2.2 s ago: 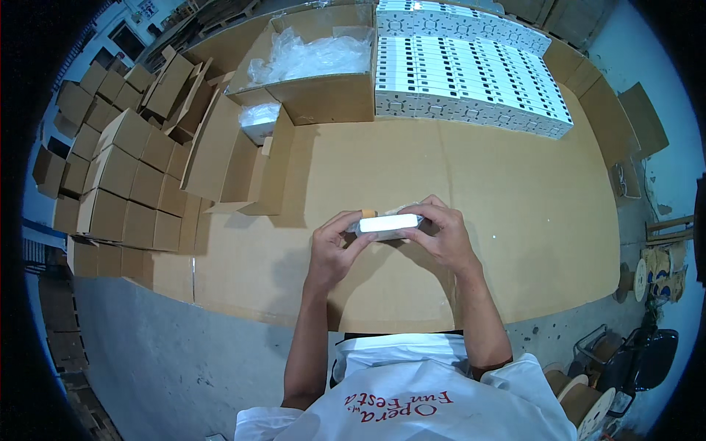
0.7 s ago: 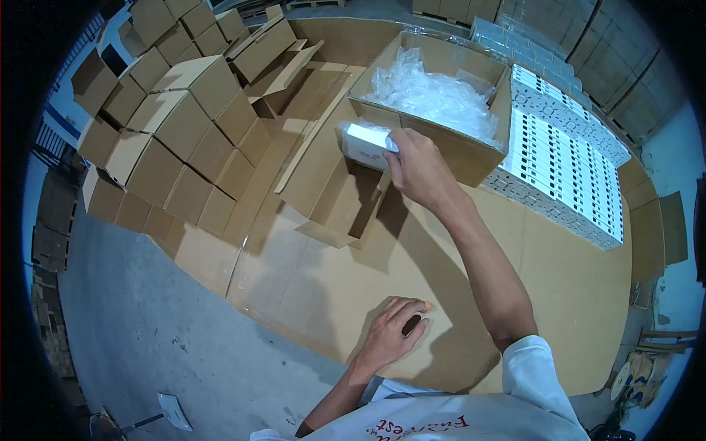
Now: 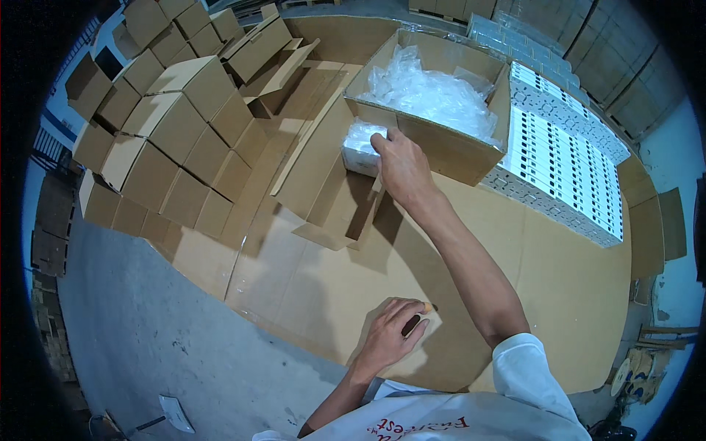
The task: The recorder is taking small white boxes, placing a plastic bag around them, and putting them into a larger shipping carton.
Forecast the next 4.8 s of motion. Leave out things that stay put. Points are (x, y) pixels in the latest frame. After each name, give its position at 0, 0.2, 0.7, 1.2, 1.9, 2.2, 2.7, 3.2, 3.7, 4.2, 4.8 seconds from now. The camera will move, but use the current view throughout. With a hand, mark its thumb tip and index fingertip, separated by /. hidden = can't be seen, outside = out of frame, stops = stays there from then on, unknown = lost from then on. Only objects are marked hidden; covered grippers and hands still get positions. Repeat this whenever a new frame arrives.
small white box with logo: hidden hidden hidden hidden (540, 81) (546, 107) (517, 231) (496, 250) (492, 256) stops
left hand: (426, 323)/(424, 309) (419, 324)/(417, 311) (455, 308)/(455, 296) (488, 298)/(493, 287) (487, 300)/(491, 292) (470, 316)/(471, 308) (483, 260)/(490, 265) (498, 265)/(497, 243) (492, 271)/(493, 251) (517, 175)/(515, 158) (440, 68)/(429, 57)
right hand: (384, 157)/(375, 145) (373, 164)/(374, 157) (465, 130)/(467, 118) (583, 95)/(582, 80) (564, 92)/(569, 83) (573, 117)/(576, 105) (551, 263)/(560, 250) (527, 281)/(535, 276) (525, 281)/(536, 278) (526, 282)/(545, 254) (540, 270)/(553, 242)

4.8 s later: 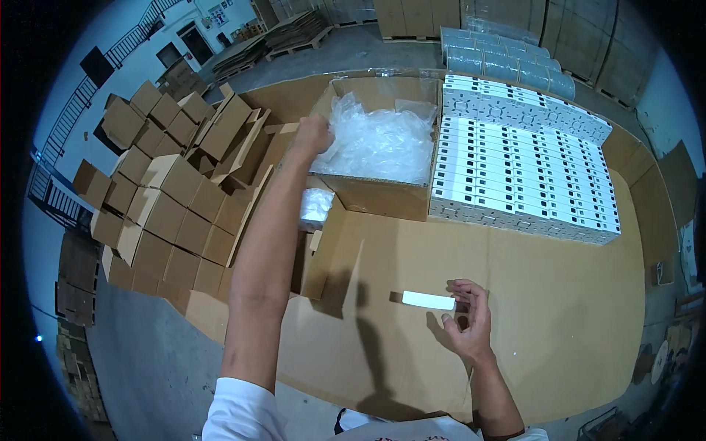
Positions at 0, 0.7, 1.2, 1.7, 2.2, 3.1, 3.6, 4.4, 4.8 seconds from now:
clear plastic bag: hidden (324, 127) (404, 353) (414, 387) (404, 388) (392, 409) (389, 411) (386, 385) (392, 377)
left hand: (334, 136)/(325, 127) (303, 137)/(305, 129) (373, 366)/(368, 355) (400, 388)/(395, 368) (393, 386)/(387, 366) (394, 398)/(400, 388) (391, 390)/(392, 378) (388, 403)/(385, 371) (385, 396)/(385, 372)
right hand: (445, 317)/(461, 286) (456, 329)/(479, 299) (411, 389)/(450, 352) (419, 393)/(434, 376) (424, 390)/(421, 384) (416, 403)/(414, 397) (413, 404)/(419, 399) (410, 408)/(415, 404) (432, 349)/(430, 338)

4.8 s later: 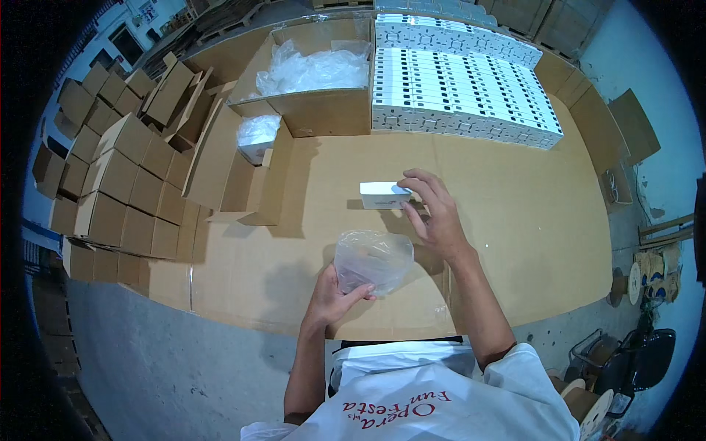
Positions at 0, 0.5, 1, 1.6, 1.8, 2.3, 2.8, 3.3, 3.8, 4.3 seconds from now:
small white box with logo: (385, 195) (400, 184) (389, 228) (374, 258) (368, 263) (369, 261) (372, 266) (379, 270) (380, 273) (370, 258)
clear plastic bag: (373, 262) (370, 260) (366, 272) (367, 270) (369, 271) (369, 261) (373, 267) (380, 273) (377, 277) (365, 258)
left hand: (370, 287)/(364, 258) (368, 286)/(361, 259) (367, 287)/(359, 262) (366, 284)/(360, 260) (364, 279)/(360, 258) (358, 262)/(355, 245) (344, 252)/(364, 248) (366, 281)/(365, 267) (360, 293)/(366, 287) (332, 245)/(349, 240)
right hand: (408, 205)/(404, 186) (423, 204)/(434, 188) (417, 235)/(423, 219) (401, 252)/(402, 240) (394, 264)/(394, 225) (384, 269)/(381, 251) (398, 261)/(390, 254) (398, 283)/(387, 269) (402, 290)/(392, 282) (391, 259)/(381, 245)

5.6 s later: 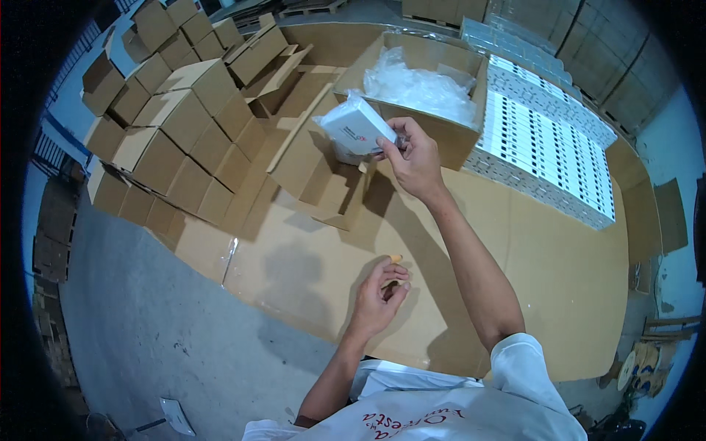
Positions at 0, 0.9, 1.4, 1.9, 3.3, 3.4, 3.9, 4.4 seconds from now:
small white box with logo: (357, 127) (333, 134) (332, 143) (339, 145) hidden hidden hidden hidden
clear plastic bag: (354, 127) (331, 132) (331, 140) (338, 142) hidden hidden hidden hidden
small white box with logo: hidden hidden hidden hidden hidden hidden (574, 96) (549, 157)
left hand: (405, 284)/(395, 260) (393, 273)/(387, 253) (391, 272)/(386, 252) (396, 274)/(392, 256) (481, 239)/(476, 229) (486, 235)/(482, 226) (473, 237)/(470, 229) (462, 243)/(463, 239)
right hand: (380, 140)/(383, 130) (352, 140)/(352, 128) (347, 143)/(342, 134) (352, 154)/(353, 141) (585, 99)/(590, 85) (587, 101)/(591, 87) (585, 101)/(587, 93) (563, 169)/(571, 156)

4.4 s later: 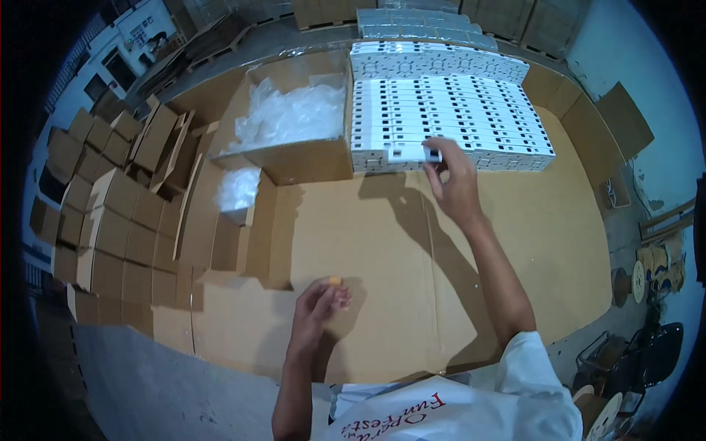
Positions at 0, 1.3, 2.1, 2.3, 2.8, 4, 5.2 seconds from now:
small white box with logo: (414, 153) (364, 269) stops
clear plastic bag: hidden hidden hidden hidden (317, 67) (371, 359) (376, 388)
left hand: (329, 289)/(335, 281) (337, 300)/(327, 275) (327, 76)/(312, 72) (329, 82)/(313, 76) (306, 71)/(305, 72) (358, 360)/(343, 349) (364, 362)/(356, 365)
right hand: (427, 164)/(428, 145) (376, 300)/(386, 285) (390, 259)/(399, 218) (389, 256)/(398, 218) (391, 261)/(399, 223) (388, 369)/(394, 365) (390, 383)/(400, 379)

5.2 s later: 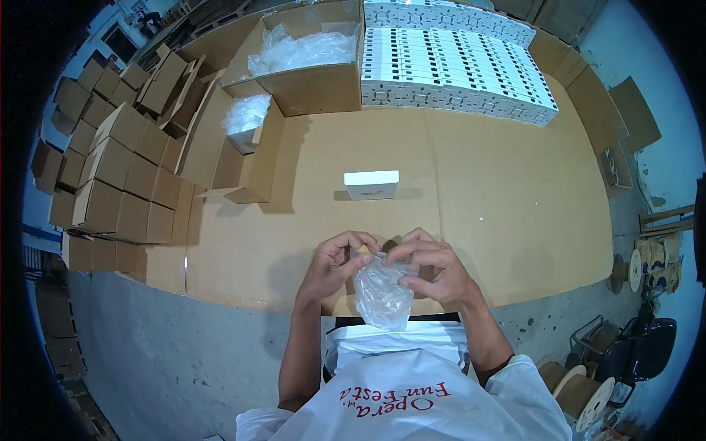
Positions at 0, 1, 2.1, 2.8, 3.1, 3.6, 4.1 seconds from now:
small white box with logo: (372, 184) (372, 184) (373, 187) (374, 223) (378, 230) (363, 240) (370, 238)
clear plastic bag: (384, 290) (372, 282) (355, 255) (356, 260) (348, 265) (352, 265) (351, 258)
left hand: (370, 259)/(361, 261) (360, 260)/(351, 270) (356, 272)/(344, 240) (355, 269)/(345, 241) (355, 269)/(344, 239) (349, 255)/(341, 238) (351, 249)/(342, 232)
right hand: (401, 282)/(412, 276) (397, 275)/(406, 269) (379, 194)/(377, 178) (390, 216)/(398, 208) (392, 217)/(398, 208) (372, 230)/(376, 213) (373, 250)/(372, 232)

